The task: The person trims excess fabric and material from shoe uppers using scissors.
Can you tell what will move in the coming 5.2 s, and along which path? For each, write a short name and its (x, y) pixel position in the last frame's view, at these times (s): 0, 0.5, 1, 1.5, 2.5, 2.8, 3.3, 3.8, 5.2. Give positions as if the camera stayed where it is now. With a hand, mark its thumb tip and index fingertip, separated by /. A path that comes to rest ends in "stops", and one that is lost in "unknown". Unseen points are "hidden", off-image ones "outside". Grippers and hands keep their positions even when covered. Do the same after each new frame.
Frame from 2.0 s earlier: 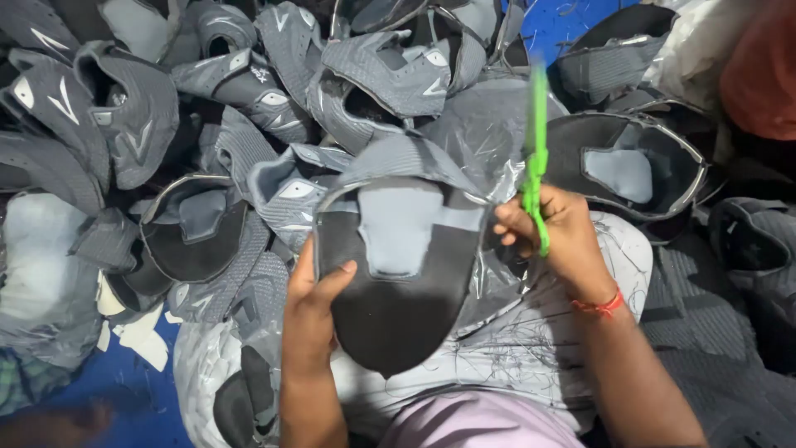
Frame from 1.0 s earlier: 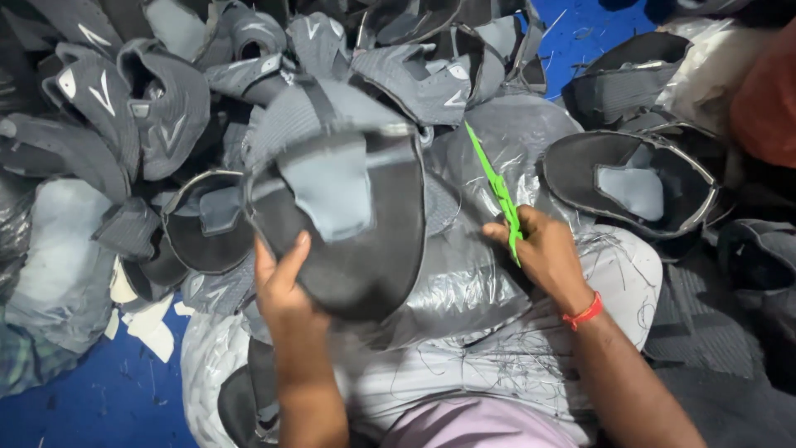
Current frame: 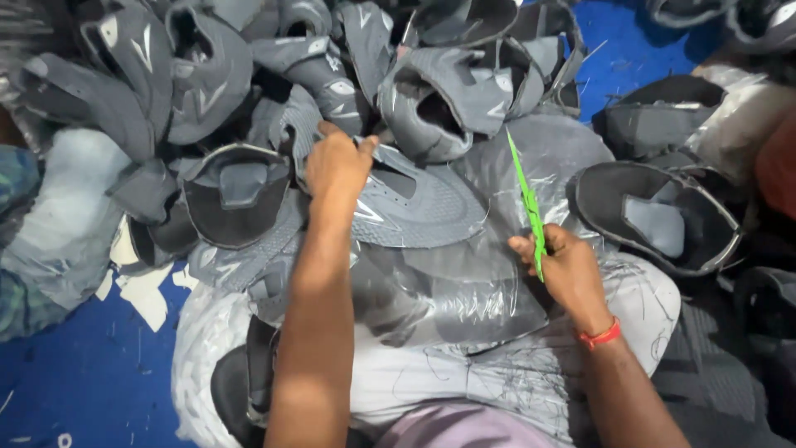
green scissors: (530, 203) (529, 206) (647, 246) (515, 229) (514, 268) (556, 244) (570, 267) (529, 341) (544, 314)
gray shoe upper: (404, 199) (315, 119) (232, 138) (377, 185) (411, 238) (452, 285) (467, 290) (486, 277) (495, 268)
left hand: (372, 138)/(321, 131) (296, 131)/(223, 69) (226, 102)/(192, 89) (324, 106)/(288, 57) (365, 215)/(336, 168) (456, 236)/(436, 183) (472, 271)/(472, 276) (464, 259)/(465, 264) (252, 208)/(216, 200)
right hand: (515, 242)/(523, 250) (513, 245)/(523, 250) (573, 254)/(569, 271) (499, 264)/(510, 274) (493, 328)/(515, 312) (495, 313)/(521, 304) (505, 312)/(529, 317) (552, 400)/(547, 408) (540, 361)/(535, 373)

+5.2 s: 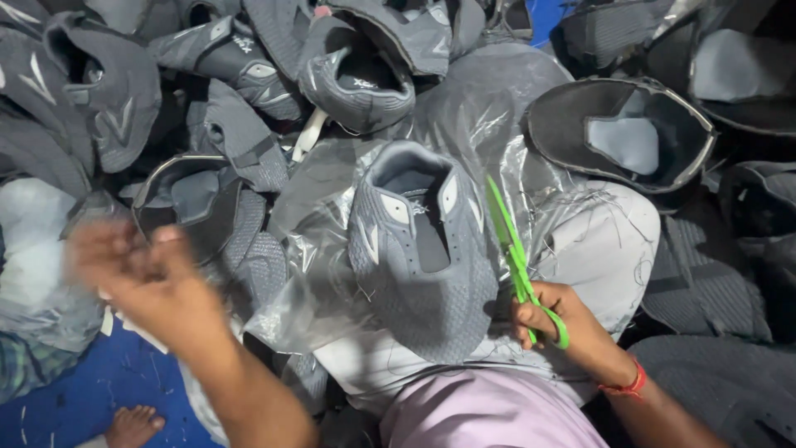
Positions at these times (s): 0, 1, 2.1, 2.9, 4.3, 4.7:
green scissors: (517, 259) (465, 290) (425, 308) (431, 274) (637, 164) (618, 174)
gray shoe upper: (423, 255) (423, 255) (412, 229) (419, 232) (470, 189) (475, 180)
left hand: (166, 229)/(123, 231) (291, 248)/(301, 249) (315, 237)/(321, 241) (304, 224)/(277, 213) (342, 223)/(409, 178) (429, 250)/(427, 221)
right hand: (518, 307)/(517, 318) (471, 336)/(487, 351) (459, 346)/(463, 371) (448, 318)/(458, 349) (525, 222)/(531, 203) (526, 240)/(529, 225)

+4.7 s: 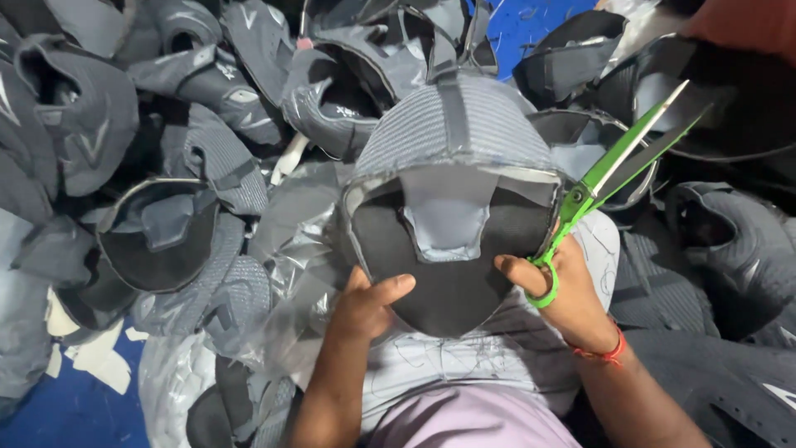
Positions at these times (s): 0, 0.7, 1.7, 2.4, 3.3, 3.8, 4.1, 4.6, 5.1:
green scissors: (578, 202) (480, 285) (480, 282) (474, 277) (477, 233) (460, 286) (447, 280) (445, 270) (479, 241)
gray shoe upper: (450, 209) (379, 195) (397, 215) (377, 204) (393, 185) (425, 191) (411, 186) (405, 190) (433, 215)
left hand: (409, 277)/(405, 248) (390, 261)/(388, 247) (395, 263)/(385, 246) (390, 263)/(386, 254) (371, 232)/(361, 200) (401, 243)/(394, 215) (404, 243)/(385, 209) (401, 246)/(381, 215) (403, 255)/(398, 224)
right hand: (500, 264)/(502, 250) (482, 329)/(516, 316) (488, 313)/(521, 307) (470, 318)/(508, 312) (479, 275)/(500, 282) (497, 344)/(480, 351) (477, 328)/(473, 352) (485, 317)/(474, 350) (475, 294)/(523, 272)

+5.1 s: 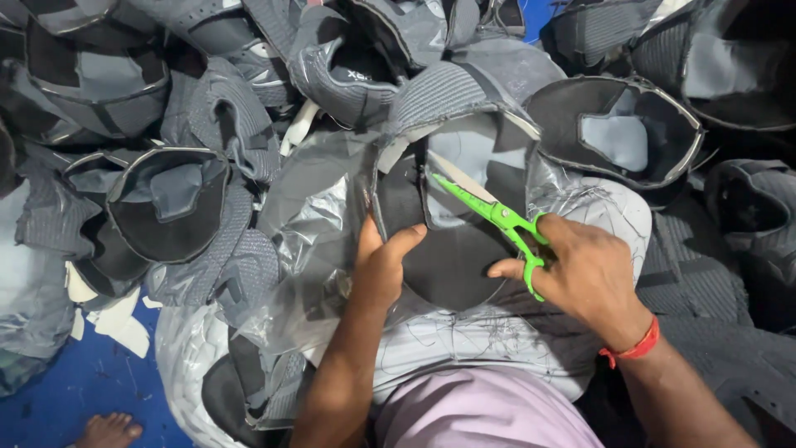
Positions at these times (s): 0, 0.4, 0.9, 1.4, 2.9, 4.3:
green scissors: (500, 215) (494, 217) (489, 219) (490, 222) (517, 158) (502, 142)
gray shoe upper: (450, 187) (452, 188) (451, 196) (454, 194) (458, 293) hidden
left hand: (417, 229)/(413, 195) (419, 233)/(416, 200) (418, 231)/(417, 200) (426, 232)/(423, 196) (357, 214)/(393, 187) (340, 51)/(277, 66)
right hand: (494, 272)/(546, 249) (493, 264)/(542, 245) (493, 264)/(543, 250) (495, 271)/(540, 253) (494, 222)/(521, 216) (488, 183)/(484, 193)

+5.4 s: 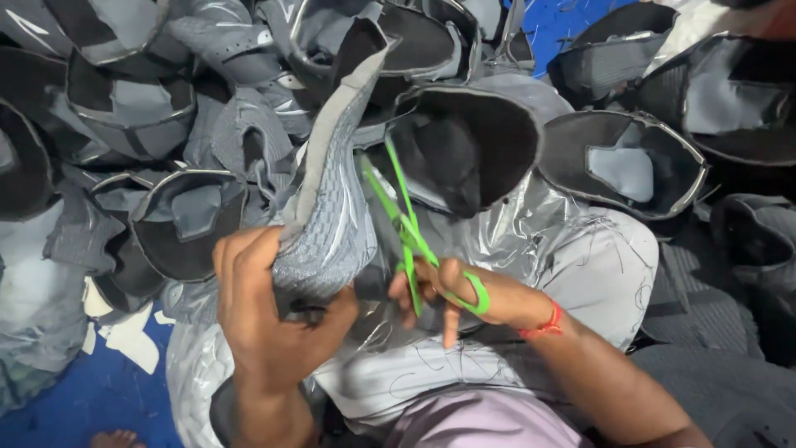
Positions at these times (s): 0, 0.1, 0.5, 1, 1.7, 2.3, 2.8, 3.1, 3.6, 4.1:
green scissors: (409, 230) (410, 213) (417, 216) (459, 188) (438, 196) (417, 188) (427, 220) (431, 220) (495, 197) (597, 171)
gray shoe upper: (326, 193) (330, 198) (328, 196) (298, 191) (283, 203) (307, 198) (246, 146) stops
gray shoe upper: (460, 149) (460, 149) (460, 149) (460, 149) (460, 149) (460, 149) (460, 149) (394, 154) (299, 93) (489, 203)
left hand: (340, 278)/(288, 230) (340, 280)/(285, 229) (341, 282)/(283, 232) (318, 282)/(255, 229) (293, 279)/(220, 226) (312, 284)/(250, 223) (388, 167)/(315, 89) (383, 164)/(333, 63) (324, 197)/(308, 151) (393, 234)/(377, 197)
right hand: (454, 263)/(392, 293) (456, 243)/(390, 274) (478, 249)/(396, 281) (476, 223)/(469, 260) (455, 233)/(455, 264) (436, 228)/(432, 260) (431, 241)/(443, 269) (435, 243)/(445, 269) (501, 231)/(464, 255) (535, 209)/(522, 183)

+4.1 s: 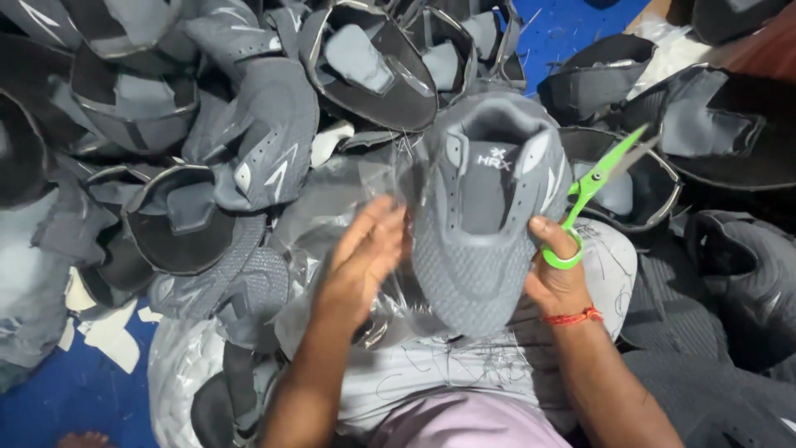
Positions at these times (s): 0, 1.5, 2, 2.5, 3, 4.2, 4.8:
green scissors: (590, 185) (515, 278) (504, 282) (501, 284) (498, 281) (473, 310) (470, 301)
gray shoe upper: (485, 212) (415, 225) (418, 243) (409, 254) (411, 256) (422, 251) (422, 260)
left hand: (391, 236)/(376, 199) (403, 252)/(393, 215) (399, 267)/(405, 261) (390, 281)/(386, 259) (388, 280)/(383, 260) (371, 242)/(383, 234) (373, 238)/(388, 221)
right hand: (529, 219)/(517, 193) (573, 324)/(529, 354) (586, 312)/(531, 351) (578, 308)/(537, 349) (564, 318)/(535, 347) (520, 363)/(513, 364) (539, 323)/(516, 359)

